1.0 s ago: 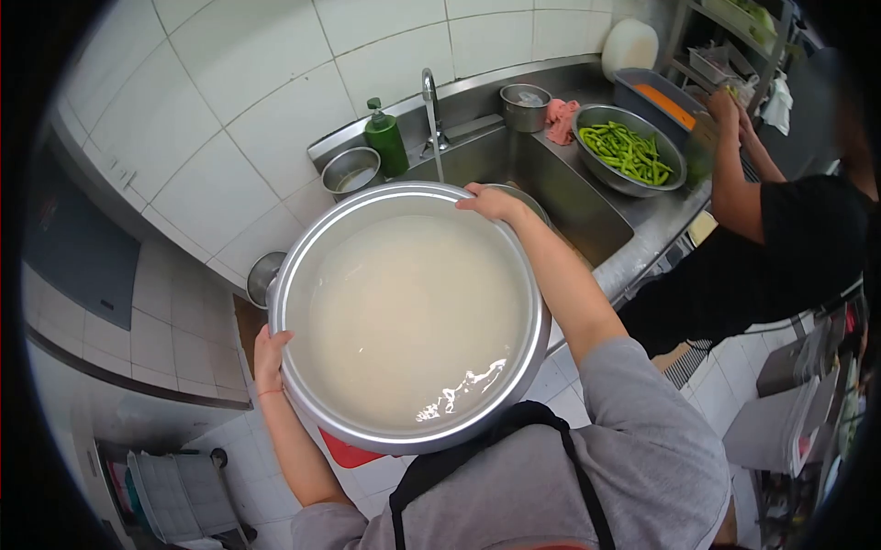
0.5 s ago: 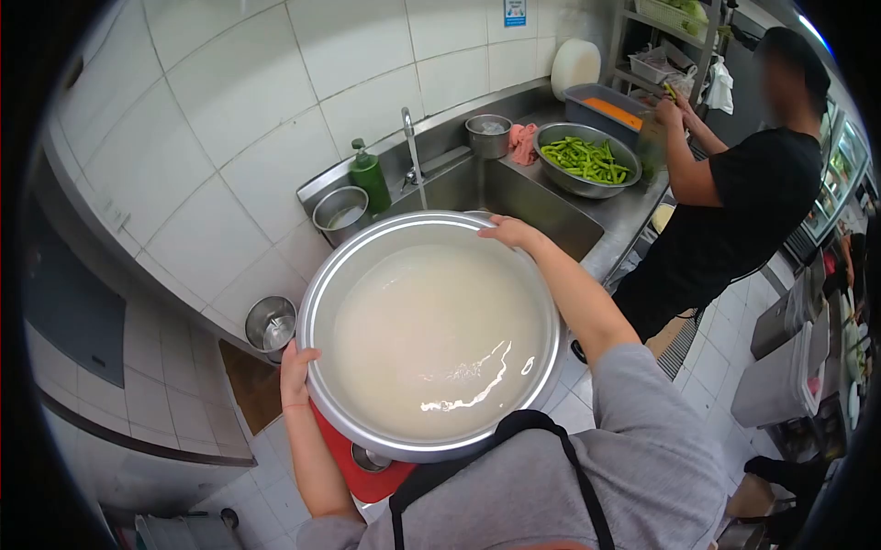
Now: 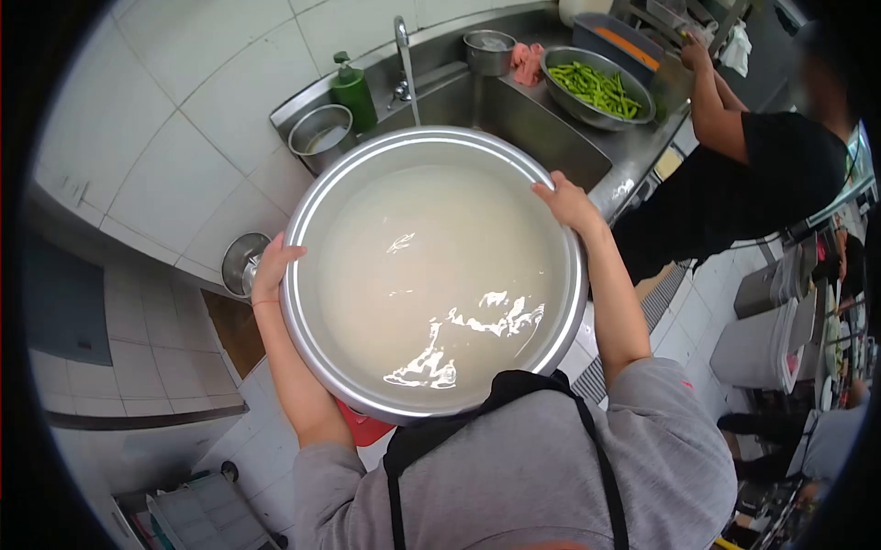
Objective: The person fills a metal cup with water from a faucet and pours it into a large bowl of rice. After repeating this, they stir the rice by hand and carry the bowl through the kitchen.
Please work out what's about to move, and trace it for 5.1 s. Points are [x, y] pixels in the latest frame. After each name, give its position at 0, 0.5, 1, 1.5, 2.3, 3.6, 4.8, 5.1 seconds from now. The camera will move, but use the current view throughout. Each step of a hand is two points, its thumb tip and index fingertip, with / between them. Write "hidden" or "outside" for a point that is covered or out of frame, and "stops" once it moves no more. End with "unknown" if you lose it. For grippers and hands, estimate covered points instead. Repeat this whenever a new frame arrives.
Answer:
large metal bowl of soaking rice: [434, 274] [439, 285] [470, 300] [479, 294] [515, 313] [722, 396] [784, 270] [789, 242]
left hand: [302, 248]/[305, 231] [310, 244]/[314, 226] [339, 244]/[344, 223] [352, 243]/[355, 226] [400, 256]/[400, 234] [742, 327]/[741, 319] [791, 221]/[786, 215] [789, 198]/[785, 196]
right hand: [535, 182]/[551, 176] [556, 206]/[573, 200] [594, 230]/[607, 229] [549, 163]/[568, 173] [605, 222]/[624, 207] [756, 413]/[757, 419] [803, 294]/[805, 303] [808, 265]/[810, 275]

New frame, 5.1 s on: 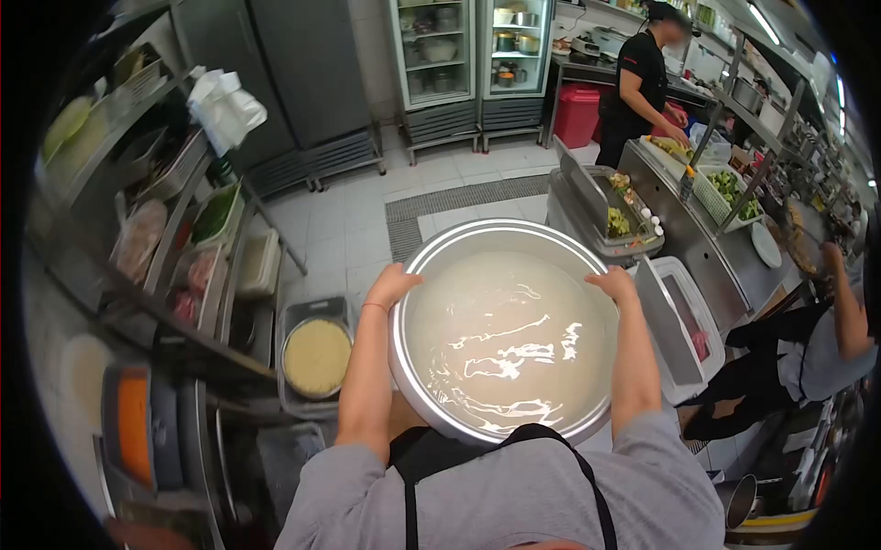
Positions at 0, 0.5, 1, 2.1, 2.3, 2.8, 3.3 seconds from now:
large metal bowl of soaking rice: [507, 330] [469, 183] [491, 130] [573, 84] [592, 86] [639, 92] [674, 101]
left hand: [420, 274]/[415, 270] [407, 144]/[401, 147] [454, 99]/[452, 101] [562, 62]/[562, 65] [583, 64]/[582, 66] [634, 74]/[634, 77] [667, 83]/[666, 85]
right hand: [587, 274]/[607, 268] [527, 156]/[544, 155] [540, 119]/[556, 127] [607, 92]/[618, 99] [624, 95]/[633, 103] [665, 104]/[672, 110] [697, 113]/[704, 119]

